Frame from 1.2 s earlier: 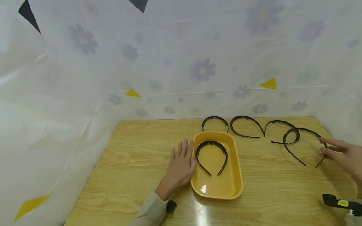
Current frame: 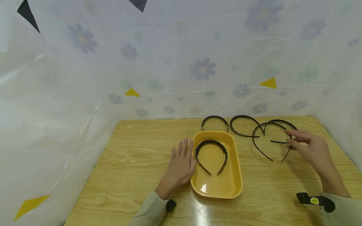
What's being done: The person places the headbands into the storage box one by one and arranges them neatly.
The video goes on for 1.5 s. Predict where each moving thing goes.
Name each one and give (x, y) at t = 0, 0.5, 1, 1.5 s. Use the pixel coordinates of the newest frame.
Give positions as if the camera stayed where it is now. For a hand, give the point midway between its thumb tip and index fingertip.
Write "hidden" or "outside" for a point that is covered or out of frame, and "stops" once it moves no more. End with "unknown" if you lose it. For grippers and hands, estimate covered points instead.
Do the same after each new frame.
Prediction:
black toothed headband: (272, 141) (264, 138) (256, 139) (249, 136)
right hand: (288, 135) (280, 135) (273, 135) (265, 134)

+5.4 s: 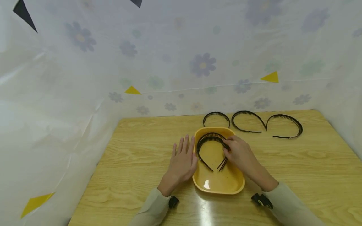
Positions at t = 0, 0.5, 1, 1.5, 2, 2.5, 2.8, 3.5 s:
right hand: (225, 145) (225, 146) (225, 147) (225, 147) (224, 147) (226, 145) (233, 139) unknown

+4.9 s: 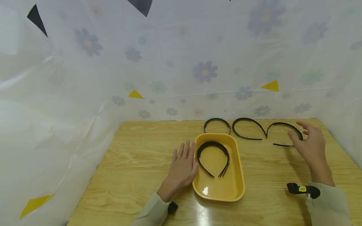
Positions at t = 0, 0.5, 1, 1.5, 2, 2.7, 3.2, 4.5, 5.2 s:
black toothed headband: (284, 134) (284, 134) (284, 134) (284, 133) (288, 134) (288, 133) (288, 128) (275, 125) (263, 127)
right hand: (296, 127) (305, 131) (303, 135) (299, 139) (304, 139) (305, 136) (303, 131) (293, 124) (280, 124)

